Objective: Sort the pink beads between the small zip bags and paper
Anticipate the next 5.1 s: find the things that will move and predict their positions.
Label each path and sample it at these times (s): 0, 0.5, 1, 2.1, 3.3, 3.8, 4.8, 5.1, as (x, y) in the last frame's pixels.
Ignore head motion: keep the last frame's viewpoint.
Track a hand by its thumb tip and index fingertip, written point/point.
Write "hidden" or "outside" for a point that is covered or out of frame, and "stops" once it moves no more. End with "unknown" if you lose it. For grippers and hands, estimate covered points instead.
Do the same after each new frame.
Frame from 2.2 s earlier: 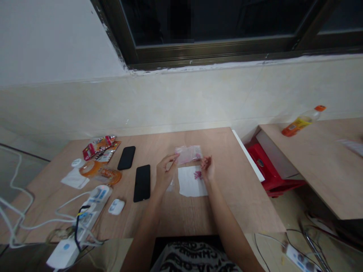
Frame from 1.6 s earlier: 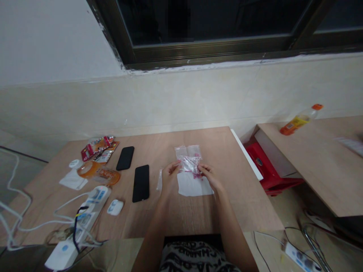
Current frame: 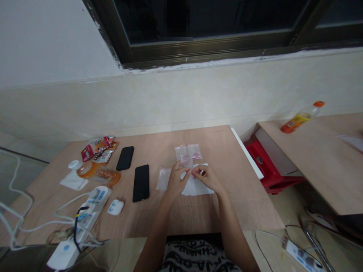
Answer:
left hand: (190, 171)/(191, 172) (189, 171)/(191, 168) (180, 168)/(182, 165) (189, 172)/(192, 172) (189, 174)/(190, 179) (188, 173)/(188, 178) (186, 173)/(186, 171) (178, 170)/(178, 165)
right hand: (192, 172)/(192, 176) (192, 170)/(191, 172) (193, 168)/(193, 171) (190, 174)/(191, 177) (194, 173)/(194, 175) (196, 171)/(194, 172) (194, 170)/(189, 171) (199, 167)/(190, 168)

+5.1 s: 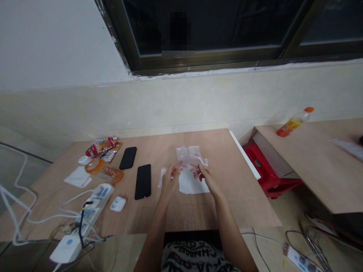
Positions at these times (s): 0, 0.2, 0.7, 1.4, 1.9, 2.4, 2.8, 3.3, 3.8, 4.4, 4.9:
small clear zip bag: (192, 164) (193, 161) (194, 160) (190, 161) (184, 158) (161, 167) (165, 171) (167, 174) (163, 173) (165, 172) (167, 171)
left hand: (180, 167)/(180, 163) (182, 167)/(181, 164) (184, 168)/(184, 169) (182, 167)/(181, 171) (175, 167)/(175, 168) (162, 172)/(159, 175) (169, 177)/(166, 178) (173, 187)/(172, 187) (163, 180)/(159, 175) (163, 174)/(159, 168) (167, 171)/(167, 165)
right hand: (199, 164)/(191, 166) (199, 164)/(191, 168) (199, 164)/(194, 175) (196, 164)/(196, 171) (200, 163)/(201, 172) (207, 158)/(205, 167) (205, 159)/(202, 168) (203, 159)/(200, 167) stops

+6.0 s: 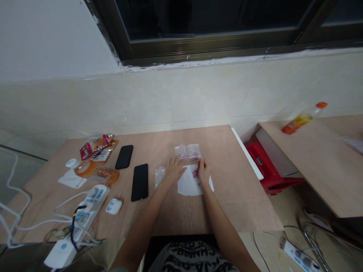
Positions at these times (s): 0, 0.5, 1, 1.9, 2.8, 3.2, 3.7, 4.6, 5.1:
small clear zip bag: (180, 152) (180, 154) (187, 177) (170, 183) (145, 175) (152, 171) (181, 170) (184, 176) (187, 176)
left hand: (186, 168)/(187, 162) (187, 166)/(186, 159) (200, 206)/(194, 187) (181, 198)/(177, 184) (147, 183)/(142, 177) (149, 178)/(146, 172) (170, 172)/(165, 166) (184, 179)/(184, 179) (189, 177)/(190, 180)

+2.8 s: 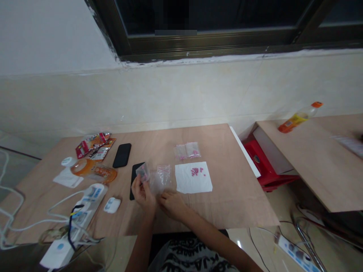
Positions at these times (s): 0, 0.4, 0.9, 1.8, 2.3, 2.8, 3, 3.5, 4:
small clear zip bag: (143, 173) (151, 169) (180, 168) (183, 174) (186, 173) (187, 173) (186, 172) (183, 171) (181, 175)
left hand: (145, 181)/(141, 175) (148, 177)/(144, 171) (169, 170)/(164, 164) (183, 177)/(183, 177) (188, 175)/(189, 178) (184, 173)/(185, 176) (180, 171)/(182, 175) (181, 175)/(182, 173) (179, 179)/(180, 173)
right hand: (160, 206)/(161, 205) (187, 182)/(185, 183) (197, 172)/(196, 171) (187, 177)/(190, 180) (186, 180)/(191, 182) (189, 177)/(191, 183) (192, 175)/(193, 180) (193, 174)/(192, 174) (186, 174)/(189, 180)

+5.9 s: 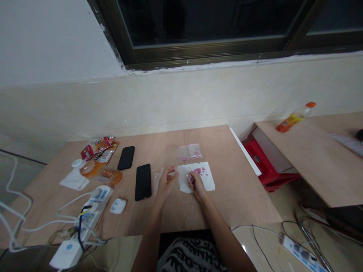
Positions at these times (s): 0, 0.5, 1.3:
small clear zip bag: (181, 174) (170, 172) (164, 178)
left hand: (179, 173)/(175, 168) (171, 177)/(166, 169) (165, 183)/(158, 181)
right hand: (190, 172)/(190, 180) (200, 165)/(201, 174) (201, 161)/(201, 169)

